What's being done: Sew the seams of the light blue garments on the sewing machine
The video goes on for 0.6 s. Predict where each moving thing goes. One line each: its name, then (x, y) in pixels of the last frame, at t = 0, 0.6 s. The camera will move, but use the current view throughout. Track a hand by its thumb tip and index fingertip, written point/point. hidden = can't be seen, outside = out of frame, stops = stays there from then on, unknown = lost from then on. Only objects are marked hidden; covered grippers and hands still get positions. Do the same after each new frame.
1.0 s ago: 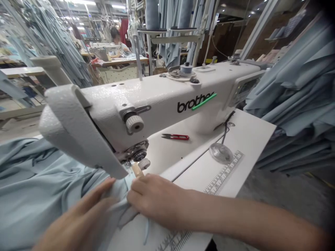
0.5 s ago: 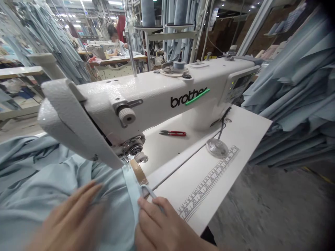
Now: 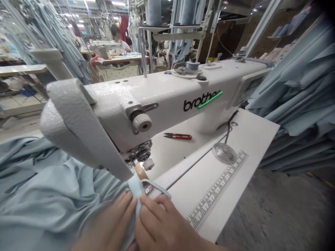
light blue garment: (63, 192) (53, 188)
right hand: (142, 224)/(137, 221) (138, 224)/(131, 208)

